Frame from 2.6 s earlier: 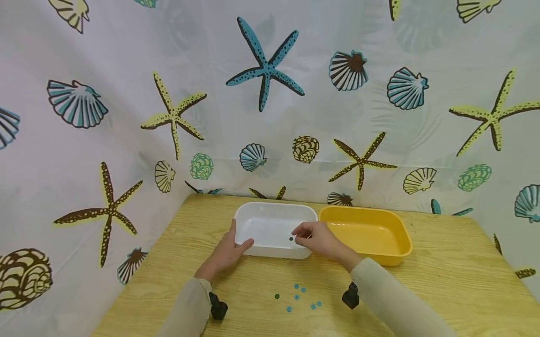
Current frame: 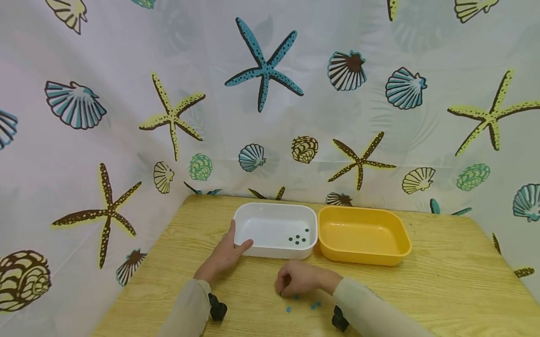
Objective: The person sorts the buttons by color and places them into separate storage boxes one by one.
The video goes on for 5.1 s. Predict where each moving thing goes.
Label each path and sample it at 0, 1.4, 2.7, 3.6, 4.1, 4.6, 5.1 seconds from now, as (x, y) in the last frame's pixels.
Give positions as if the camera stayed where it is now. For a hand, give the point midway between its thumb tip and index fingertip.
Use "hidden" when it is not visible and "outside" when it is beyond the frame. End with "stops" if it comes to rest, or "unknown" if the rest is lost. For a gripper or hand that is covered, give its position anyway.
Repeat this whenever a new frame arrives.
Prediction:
dark green button: (279, 294) (307, 240) (304, 222) (304, 222) (303, 231) stops
right hand: (266, 280) (290, 234) (286, 217) (285, 214) (291, 215) (310, 223) (334, 228)

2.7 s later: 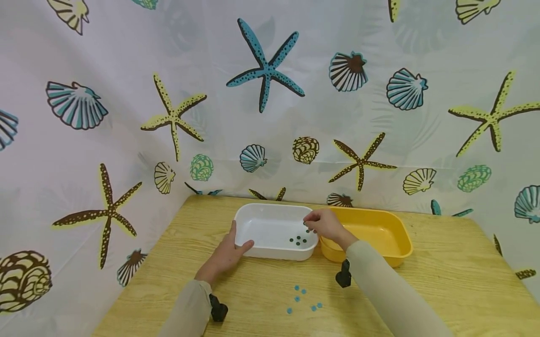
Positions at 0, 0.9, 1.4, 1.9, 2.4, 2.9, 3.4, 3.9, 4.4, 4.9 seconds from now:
right hand: (287, 217) (286, 215) (292, 216) (311, 223) (334, 229) (364, 229) (376, 232) stops

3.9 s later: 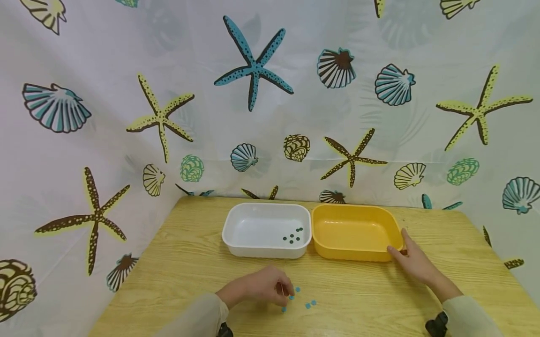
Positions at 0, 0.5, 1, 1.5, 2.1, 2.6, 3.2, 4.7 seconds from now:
light blue button: (284, 309) (284, 309) (285, 308) (285, 309) (301, 259) (309, 234) (318, 230) (320, 234)
left hand: (274, 286) (272, 295) (270, 295) (270, 293) (285, 252) (292, 228) (300, 225) (293, 240)

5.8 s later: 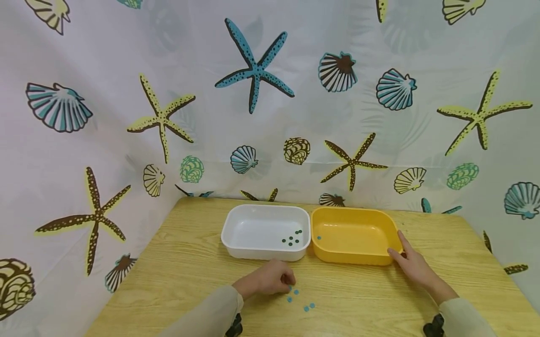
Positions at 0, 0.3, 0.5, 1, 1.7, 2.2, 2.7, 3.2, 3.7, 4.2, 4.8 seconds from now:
light blue button: (289, 289) (289, 289) (289, 291) (289, 289) (296, 271) (307, 259) (318, 246) (324, 237) (326, 233) stops
left hand: (276, 276) (275, 277) (274, 277) (273, 276) (281, 262) (291, 250) (302, 240) (307, 231) (309, 227) stops

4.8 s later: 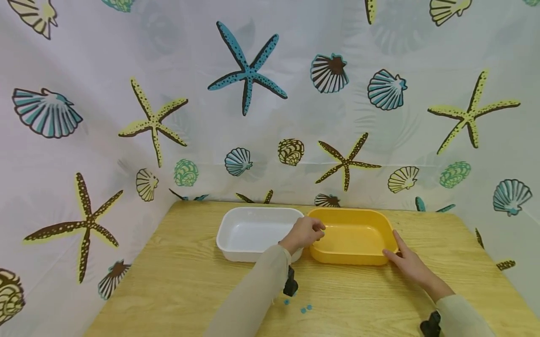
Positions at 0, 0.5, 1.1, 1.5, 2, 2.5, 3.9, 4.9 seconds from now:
light blue button: (323, 232) (323, 247) stops
light blue button: (286, 301) (286, 301) (286, 301) (286, 301) (285, 302) (288, 301) (308, 262) (326, 238)
left hand: (305, 225) (303, 230) (287, 268) (271, 283) (269, 288) (272, 288) (290, 255) (308, 232)

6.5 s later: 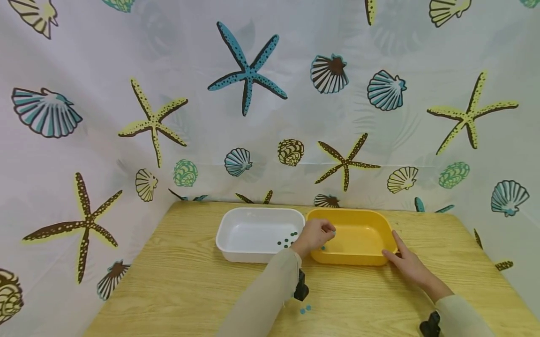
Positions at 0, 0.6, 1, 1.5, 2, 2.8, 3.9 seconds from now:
left hand: (315, 226) (306, 226) (297, 238) (287, 260) (279, 276) (276, 281) (276, 282)

